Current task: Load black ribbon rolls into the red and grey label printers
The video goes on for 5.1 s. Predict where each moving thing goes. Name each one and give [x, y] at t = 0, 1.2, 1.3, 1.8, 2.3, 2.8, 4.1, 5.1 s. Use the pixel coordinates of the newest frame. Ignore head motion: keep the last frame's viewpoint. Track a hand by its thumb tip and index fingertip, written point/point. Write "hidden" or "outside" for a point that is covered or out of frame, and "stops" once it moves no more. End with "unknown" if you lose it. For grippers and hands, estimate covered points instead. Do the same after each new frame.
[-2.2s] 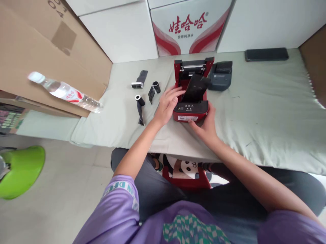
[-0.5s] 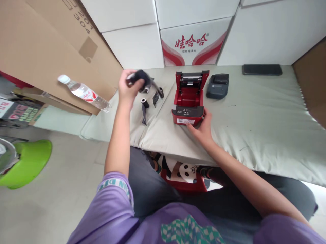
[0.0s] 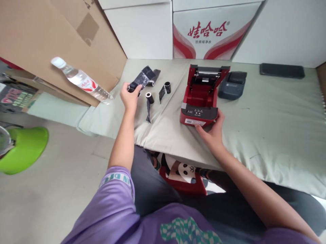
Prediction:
black ribbon roll with printed tail: [133, 87] hidden hidden [138, 96] stops
black ribbon roll with white core: [150, 98] [145, 73] [146, 68] [202, 98] [198, 101] [200, 103] hidden hidden
left hand: [139, 85]/[132, 89] [144, 80]/[142, 76] [147, 77]/[149, 74] [195, 102]/[196, 97] [198, 99]/[195, 98] [196, 109]/[197, 106] [183, 105]/[187, 93] [184, 104]/[192, 90]

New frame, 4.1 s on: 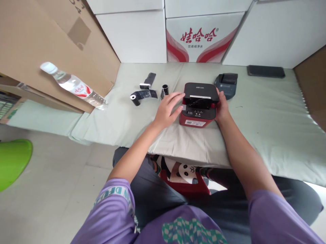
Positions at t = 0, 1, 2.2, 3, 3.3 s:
left hand: [183, 107]/[186, 95] [184, 106]/[190, 92] [186, 98]/[186, 98] stops
right hand: [220, 91]/[206, 88] [221, 90]/[212, 81] [212, 95]/[208, 90] [211, 94]/[207, 88] [210, 94]/[207, 87]

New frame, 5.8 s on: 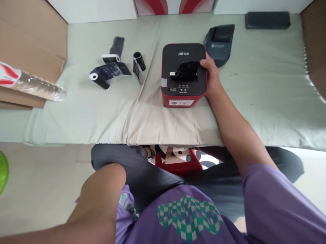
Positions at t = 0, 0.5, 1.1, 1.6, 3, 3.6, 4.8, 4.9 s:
red label printer: [184, 75] [183, 74] [180, 12] [176, 24] stops
small grey label printer: [220, 44] [220, 44] [220, 44] [220, 44] [181, 92] [182, 93] stops
right hand: [200, 60]/[195, 48] [199, 51]/[197, 58] [175, 31]/outside [183, 16]/[194, 1] [172, 106]/[194, 76] [179, 113]/[191, 84] [178, 110]/[196, 83] [179, 110]/[196, 83]

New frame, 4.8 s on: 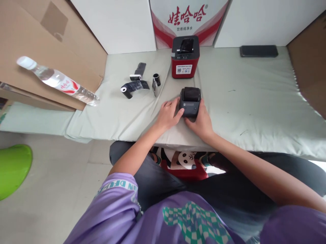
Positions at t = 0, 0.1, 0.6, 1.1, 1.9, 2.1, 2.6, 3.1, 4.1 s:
thin black and white ribbon roll: hidden hidden hidden hidden [190, 96] [189, 97] [189, 97] [190, 76] [156, 50]
left hand: [183, 108]/[181, 98] [183, 107]/[181, 98] [182, 105]/[180, 98] [181, 105]/[179, 97] [181, 105]/[181, 99] [181, 104]/[182, 98] [180, 103]/[182, 98] stops
right hand: [185, 117]/[200, 97] [185, 118]/[200, 96] [186, 119]/[199, 97] [194, 110]/[198, 95] [187, 99]/[187, 92] [189, 102]/[189, 93] [187, 101]/[190, 94] [185, 78]/[191, 75] [157, 58]/[155, 48]

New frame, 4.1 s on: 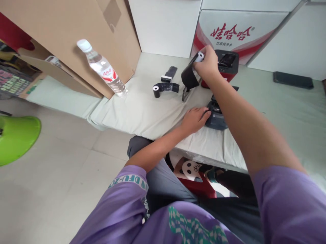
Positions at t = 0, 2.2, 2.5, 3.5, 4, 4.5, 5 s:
black ribbon roll with printed tail: [156, 91] [162, 92] [233, 101] [223, 103] [222, 106] [221, 109] hidden
thin black and white ribbon roll: [199, 59] [190, 74] stops
right hand: [196, 66]/[200, 57] [161, 98]/[160, 91] [234, 106]/[237, 101] [221, 107]/[221, 101] [221, 108]/[216, 103] [230, 100]/[239, 88] [224, 107]/[223, 100]

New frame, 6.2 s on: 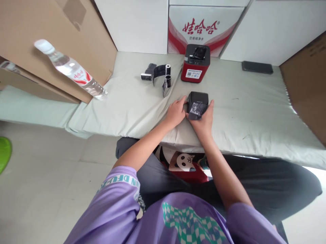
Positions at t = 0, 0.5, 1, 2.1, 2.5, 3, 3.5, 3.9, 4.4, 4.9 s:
red label printer: [196, 63] [196, 63] [196, 63] [195, 67] [198, 93] [197, 94] stops
small grey label printer: [197, 106] hidden hidden [227, 75] stops
left hand: [181, 110]/[187, 96] [182, 110]/[189, 98] [182, 110]/[189, 99] [189, 66]/[190, 58] [188, 100]/[189, 90] [186, 95]/[183, 89] [187, 91]/[182, 88] [184, 91]/[182, 88] [181, 89]/[180, 90] [183, 89]/[179, 94]

